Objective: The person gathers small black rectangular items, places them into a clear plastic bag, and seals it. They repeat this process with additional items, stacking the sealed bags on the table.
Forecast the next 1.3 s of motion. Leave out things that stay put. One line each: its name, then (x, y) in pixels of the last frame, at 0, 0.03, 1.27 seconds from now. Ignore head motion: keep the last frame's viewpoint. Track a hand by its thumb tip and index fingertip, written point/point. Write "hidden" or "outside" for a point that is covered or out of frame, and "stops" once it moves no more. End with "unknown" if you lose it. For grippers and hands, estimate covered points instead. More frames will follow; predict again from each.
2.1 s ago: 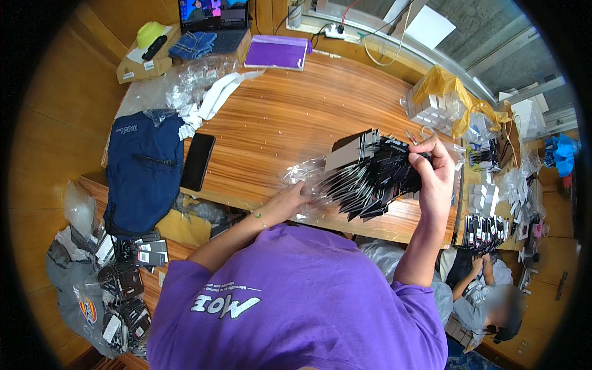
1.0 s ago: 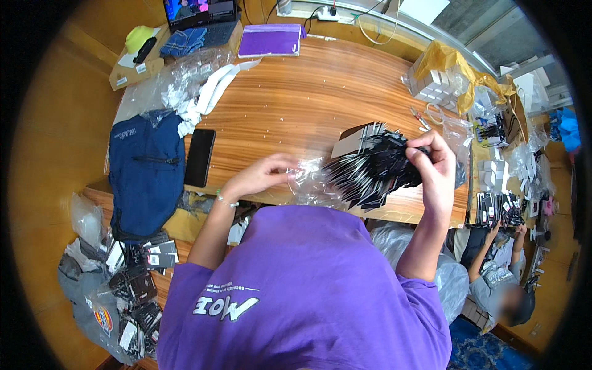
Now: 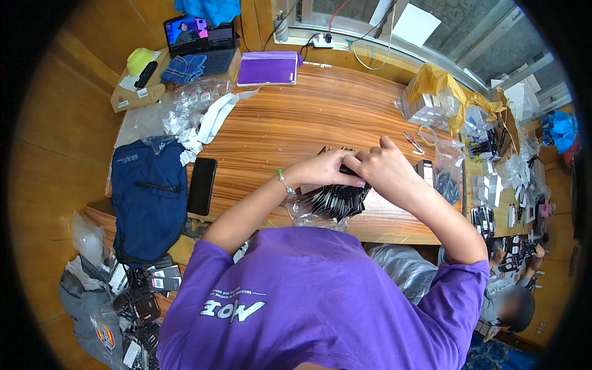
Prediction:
bundle of black and white hang tags: (335, 185) (336, 184) (355, 155)
left hand: (363, 187)/(366, 174) (364, 187)/(365, 175) (399, 128)/(392, 134)
right hand: (370, 172)/(356, 161) (370, 170)/(358, 160) (385, 196)/(337, 206)

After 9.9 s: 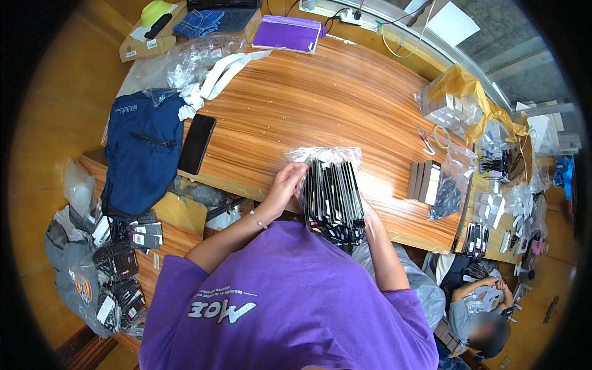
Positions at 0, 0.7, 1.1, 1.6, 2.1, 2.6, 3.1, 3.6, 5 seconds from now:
clear plastic bag: (325, 166) (327, 161) (329, 159) (335, 154) (331, 153) (333, 151) (333, 150) (335, 149) (339, 148)
left hand: (307, 174)/(307, 169) (304, 170)/(306, 166) (307, 169)/(321, 154) (316, 173)/(318, 159) (313, 173)/(315, 158) (308, 176)/(316, 169) (329, 159)/(342, 149) (340, 158)/(335, 153) (353, 166)/(359, 162)

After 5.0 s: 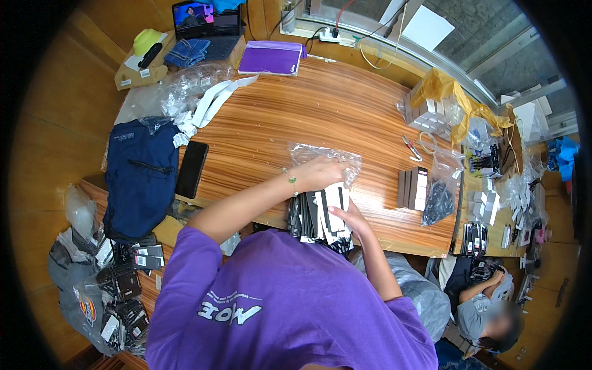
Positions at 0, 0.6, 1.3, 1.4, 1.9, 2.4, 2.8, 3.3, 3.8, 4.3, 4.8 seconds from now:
left hand: (339, 180)/(345, 176) (346, 191)/(346, 185) (300, 185)/(302, 183) (300, 181)/(300, 181) (303, 192)/(299, 181) (300, 193)/(292, 182) (301, 186)/(298, 183) (320, 198)/(316, 177) (321, 204)/(319, 198) (292, 200)/(292, 191) (290, 196)/(290, 195)
right hand: (328, 208)/(336, 192) (327, 207)/(338, 191) (328, 207)/(337, 192) (329, 206)/(336, 192) (329, 206)/(342, 191) (331, 205)/(345, 194) (331, 205)/(344, 192) (332, 202)/(342, 192) (336, 199)/(347, 189) (353, 203)/(355, 197) (348, 196)/(343, 195)

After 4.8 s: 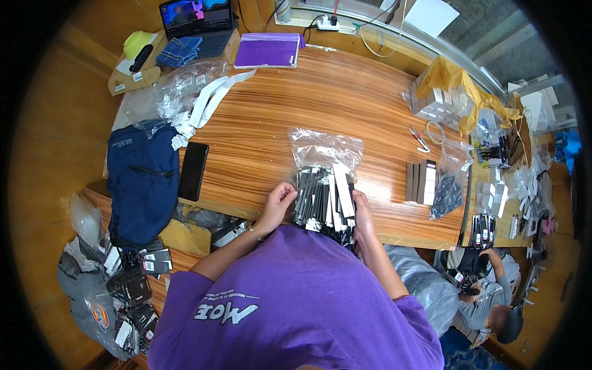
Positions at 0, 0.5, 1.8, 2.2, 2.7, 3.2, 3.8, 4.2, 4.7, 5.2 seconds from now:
bundle of black and white hang tags: (325, 200) (324, 199) (315, 199) (314, 194) (319, 199) (327, 177) (326, 175) (327, 178) (323, 172) (324, 164)
clear plastic bag: (326, 159) (322, 159) (315, 164) (315, 161) (319, 162) (330, 148) (330, 144) (330, 146) (320, 154) (318, 158)
left hand: (295, 194)/(295, 193) (301, 211)/(291, 199) (335, 239)/(346, 209) (337, 235)/(346, 203) (302, 210)/(303, 180) (300, 172)/(295, 156) (294, 170)/(295, 170) (290, 182)/(292, 175) (287, 160)/(289, 165) (286, 140)/(284, 151)
right hand: (355, 191)/(349, 190) (351, 199)/(349, 192) (350, 192)/(350, 192) (346, 198)/(347, 198) (349, 204)/(349, 203) (352, 185)/(353, 181) (354, 185)/(354, 178) (361, 189)/(351, 180) (353, 183)/(351, 180) (359, 173)/(358, 174)

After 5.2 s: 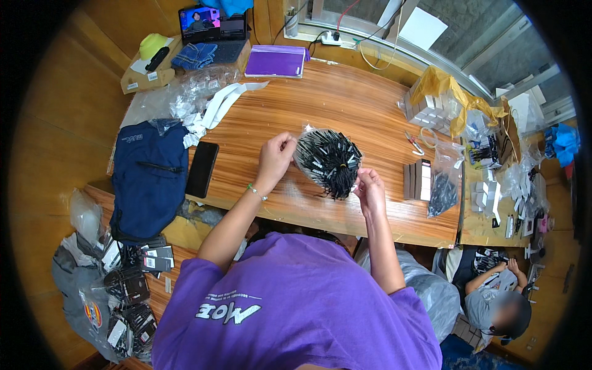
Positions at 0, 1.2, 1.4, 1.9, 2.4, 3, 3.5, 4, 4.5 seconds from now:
bundle of black and white hang tags: (329, 161) (335, 146) (333, 147) (326, 149) (323, 147) (326, 144) (334, 143) (334, 145) (327, 147)
clear plastic bag: (324, 155) (336, 135) (335, 133) (330, 137) (327, 135) (330, 134) (333, 135) (332, 139) (327, 141)
left hand: (295, 137)/(293, 148) (324, 78)/(327, 90) (337, 75)/(338, 86) (342, 86)/(343, 96) (339, 82)/(340, 93) (340, 84)/(339, 95) (333, 86)/(332, 98) (327, 97)/(324, 111) (326, 101)/(323, 115)
right hand: (361, 170)/(360, 171) (402, 127)/(406, 120) (352, 137)/(348, 131) (337, 163)/(335, 157) (334, 161)/(332, 156) (345, 151)/(344, 148) (359, 132)/(348, 120) (374, 130)/(372, 122) (358, 140)/(355, 137)

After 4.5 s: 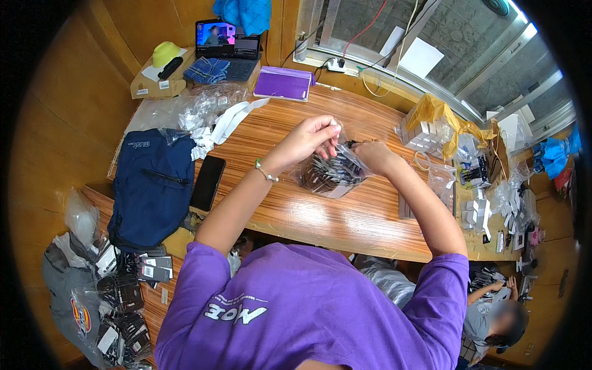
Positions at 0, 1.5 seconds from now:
left hand: (339, 127)/(335, 139) (338, 147)/(334, 158)

